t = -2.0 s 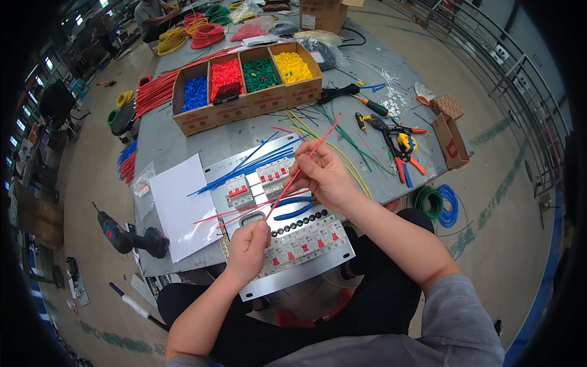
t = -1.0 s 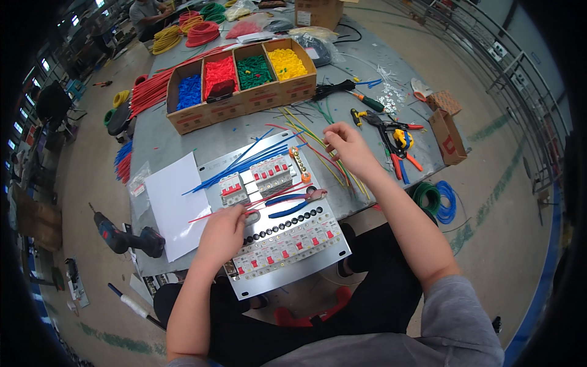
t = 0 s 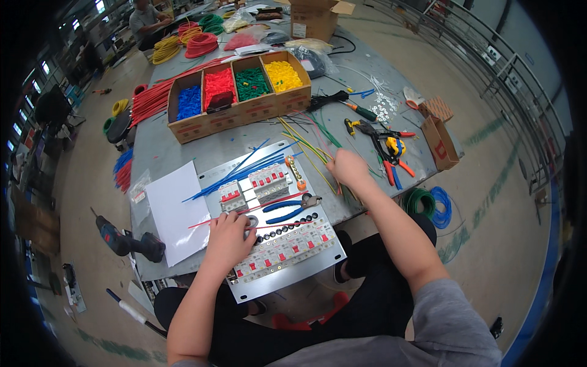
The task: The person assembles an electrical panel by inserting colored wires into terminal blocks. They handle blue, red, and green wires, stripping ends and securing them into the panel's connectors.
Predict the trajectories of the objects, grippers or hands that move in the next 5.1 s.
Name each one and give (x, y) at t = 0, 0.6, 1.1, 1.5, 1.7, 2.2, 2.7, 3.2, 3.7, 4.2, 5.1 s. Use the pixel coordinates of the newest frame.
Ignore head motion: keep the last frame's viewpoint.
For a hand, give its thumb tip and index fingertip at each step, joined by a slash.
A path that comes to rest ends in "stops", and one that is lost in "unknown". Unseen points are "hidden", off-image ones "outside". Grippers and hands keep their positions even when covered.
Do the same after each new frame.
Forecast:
longer red wire: (325, 158) (250, 200) (258, 206) (270, 201) (283, 172) (286, 162) (296, 151) (280, 169) (306, 159) (314, 175) (316, 177)
left hand: (252, 233)/(247, 227) (250, 205)/(267, 206) (255, 209)/(265, 220) (267, 216)/(272, 228) (263, 218)/(271, 232) (258, 219)/(259, 236) (262, 223)/(264, 242) (264, 222)/(269, 237) (272, 230)/(271, 243) (271, 244)/(269, 252) (271, 240)/(268, 246)
right hand: (333, 165)/(339, 165) (267, 231)/(271, 239) (276, 207)/(274, 207) (269, 188)/(264, 191) (286, 157)/(281, 160) (282, 166)/(280, 157) (304, 138)/(300, 133) (270, 193)/(268, 181) (308, 140)/(308, 133) (331, 127)/(330, 121) (352, 113)/(341, 115)

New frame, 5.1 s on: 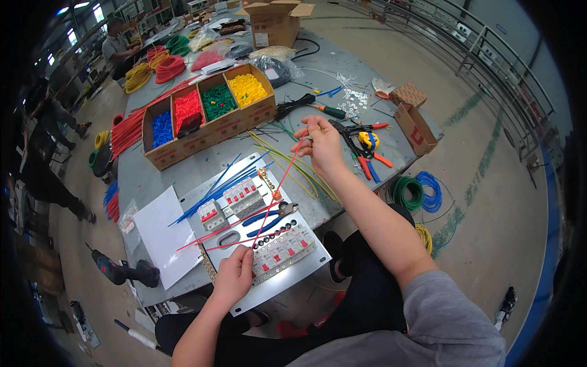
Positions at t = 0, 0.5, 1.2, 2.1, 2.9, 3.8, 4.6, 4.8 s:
longer red wire: (278, 188) (275, 187) (272, 181) (266, 178) (264, 172) (269, 172) (266, 168) (261, 164)
left hand: (251, 252)/(250, 259) (245, 248)/(244, 256) (242, 242)/(239, 246) (248, 235)/(246, 238) (241, 233)/(243, 244) (243, 235)/(247, 249) (235, 236)/(236, 259) (235, 236)/(239, 261)
right hand: (312, 116)/(302, 120) (313, 116)/(306, 118) (302, 130)/(288, 145) (275, 154)/(265, 175) (257, 181)/(252, 184) (241, 225)/(239, 221) (249, 199)/(248, 200) (246, 205)/(247, 207)

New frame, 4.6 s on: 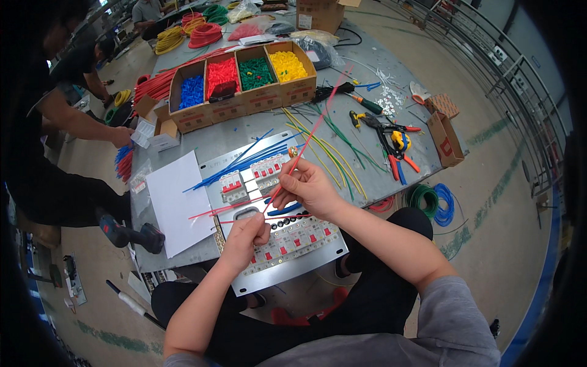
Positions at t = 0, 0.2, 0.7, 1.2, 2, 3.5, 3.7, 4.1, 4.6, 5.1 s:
longer red wire: (305, 147) (302, 142) (302, 142) (297, 150) (311, 155) (309, 167) stops
left hand: (260, 213)/(255, 238) (260, 213)/(258, 240) (260, 216)/(259, 244) (250, 219)/(245, 247) (255, 224)/(246, 252) (268, 228)/(263, 241) (266, 230)/(260, 242) stops
right hand: (283, 177)/(280, 177) (279, 182)/(278, 184) (280, 169)/(280, 169) (299, 138)/(293, 134) (344, 105)/(336, 101) (344, 110)/(334, 114) (340, 113)/(334, 111) (343, 113)/(340, 107) (352, 108)/(346, 103) (356, 107)/(345, 106)

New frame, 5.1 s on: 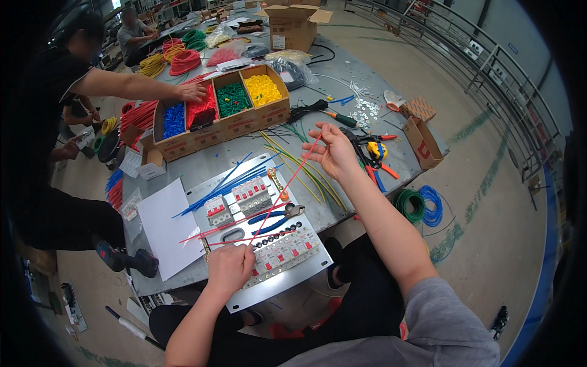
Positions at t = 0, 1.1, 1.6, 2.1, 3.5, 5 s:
longer red wire: (285, 187) (279, 173) (267, 196) (277, 198) (255, 226) (255, 226)
left hand: (251, 248)/(244, 260) (248, 230)/(244, 242) (217, 241)/(216, 233) (246, 241)/(239, 238) (225, 241)/(224, 228) (269, 230)/(277, 231)
right hand: (326, 124)/(316, 124) (269, 179)/(261, 190) (319, 181)/(326, 181) (311, 186)/(303, 164) (331, 176)/(334, 171) (291, 195)/(291, 202)

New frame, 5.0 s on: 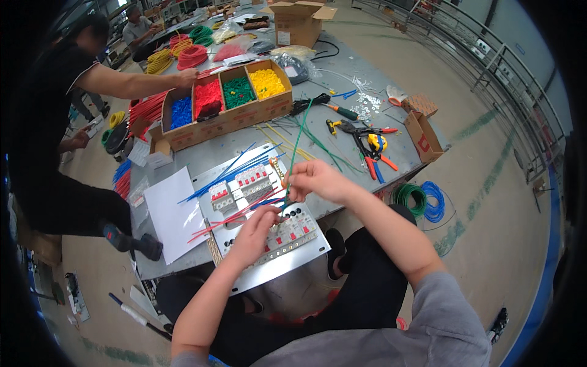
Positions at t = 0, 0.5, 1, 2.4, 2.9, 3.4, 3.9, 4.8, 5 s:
green wire: (294, 154) (337, 215) (360, 252) (364, 258) (371, 269) (367, 259) stops
left hand: (268, 212)/(276, 215) (311, 275)/(314, 290) (330, 300)/(322, 311) stops
right hand: (289, 180)/(289, 187) (339, 217)/(331, 214) (377, 231)/(371, 225) (369, 251)/(369, 242) (407, 231)/(407, 219) (381, 245)/(380, 235) (380, 243)/(382, 227) (398, 230)/(392, 224) (400, 230)/(394, 225)

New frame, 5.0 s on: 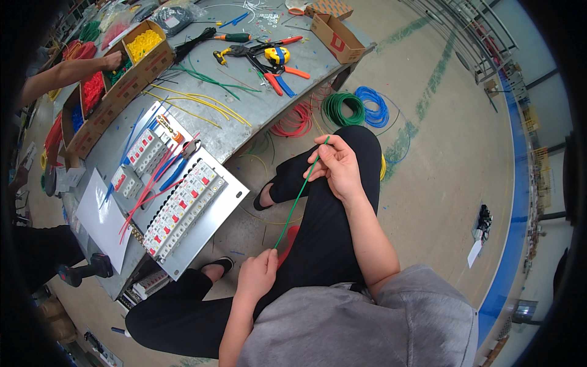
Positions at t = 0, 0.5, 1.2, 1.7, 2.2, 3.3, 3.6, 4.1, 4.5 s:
green wire: (301, 193) (302, 190) (277, 180) (281, 175) (278, 173) (282, 178) (278, 171) (290, 169) (281, 174)
left hand: (276, 252)/(274, 261) (274, 249)/(273, 260) (261, 243)/(262, 259) (258, 241)/(261, 260) (258, 240)/(261, 258) (252, 241)/(254, 262) (250, 239)/(253, 259) (260, 238)/(264, 257) (267, 237)/(270, 257)
right hand: (324, 145)/(316, 141) (328, 142)/(320, 139) (270, 205)/(266, 197) (266, 208)/(265, 194) (264, 210)/(262, 195) (276, 189)/(272, 180) (260, 229)/(253, 210) (265, 228)/(262, 208) (271, 210)/(263, 201)

